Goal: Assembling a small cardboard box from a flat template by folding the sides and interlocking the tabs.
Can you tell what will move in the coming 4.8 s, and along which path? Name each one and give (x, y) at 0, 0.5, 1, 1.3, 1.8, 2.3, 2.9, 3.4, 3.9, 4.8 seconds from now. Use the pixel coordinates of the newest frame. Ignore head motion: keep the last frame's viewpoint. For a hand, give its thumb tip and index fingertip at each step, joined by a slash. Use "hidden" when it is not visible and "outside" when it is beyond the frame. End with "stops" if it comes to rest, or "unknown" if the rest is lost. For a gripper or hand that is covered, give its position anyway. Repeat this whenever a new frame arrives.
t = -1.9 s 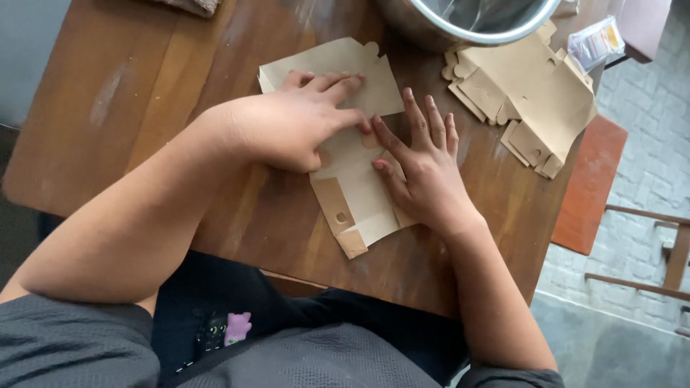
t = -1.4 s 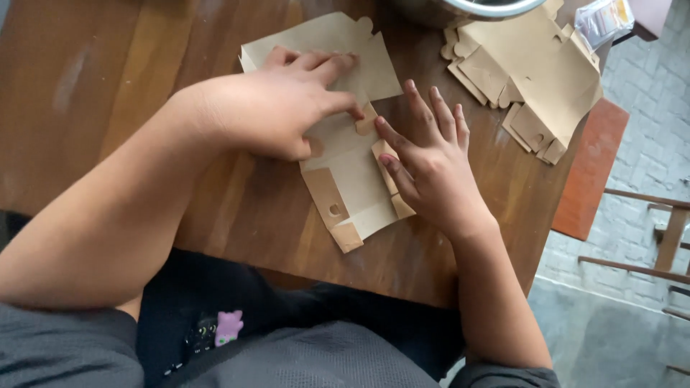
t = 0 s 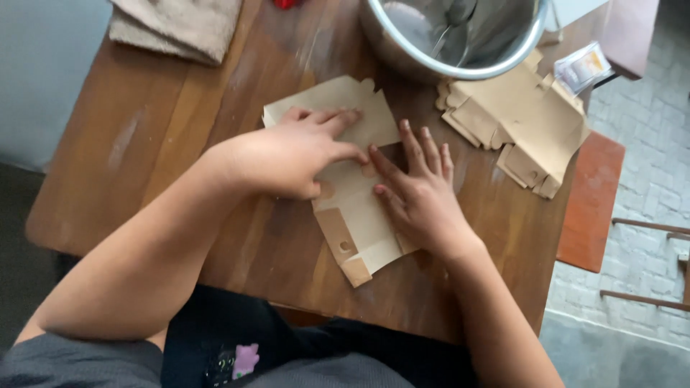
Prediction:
left hand: (316, 185)/(366, 161) (311, 183)/(355, 162) (314, 186)/(363, 161) (315, 185)/(363, 162) (315, 185)/(362, 164) (314, 185)/(357, 162) (308, 182)/(355, 150) (313, 186)/(359, 143) stops
right hand: (376, 188)/(370, 150) (391, 194)/(376, 165) (380, 184)/(371, 151) (381, 186)/(371, 152) (387, 196)/(378, 166) (378, 187)/(370, 155) (379, 190)/(373, 160) (371, 195)/(370, 152) (375, 197)/(374, 155) (372, 189)/(368, 151)

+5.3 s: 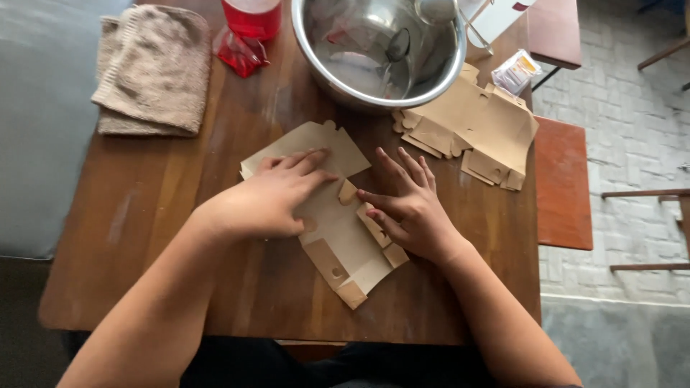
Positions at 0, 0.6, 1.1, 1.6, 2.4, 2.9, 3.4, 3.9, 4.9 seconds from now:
flat brown cardboard box template: (325, 208) (327, 211) (326, 210) (327, 209) (326, 210) (326, 209) (328, 211) (328, 210) (341, 236)
left hand: (297, 223)/(329, 181) (301, 225)/(333, 179) (300, 225)/(330, 178) (297, 224)/(329, 184) (306, 225)/(335, 179) (305, 223)/(336, 178) (308, 223)/(338, 179) (305, 226)/(302, 137) (315, 243)/(344, 176)
right hand: (368, 213)/(356, 194) (354, 213)/(344, 181) (359, 215)/(355, 192) (359, 220)/(356, 193) (359, 218)/(355, 195) (360, 220)/(350, 188) (362, 221)/(352, 190) (365, 214)/(357, 195) (353, 239)/(350, 231)

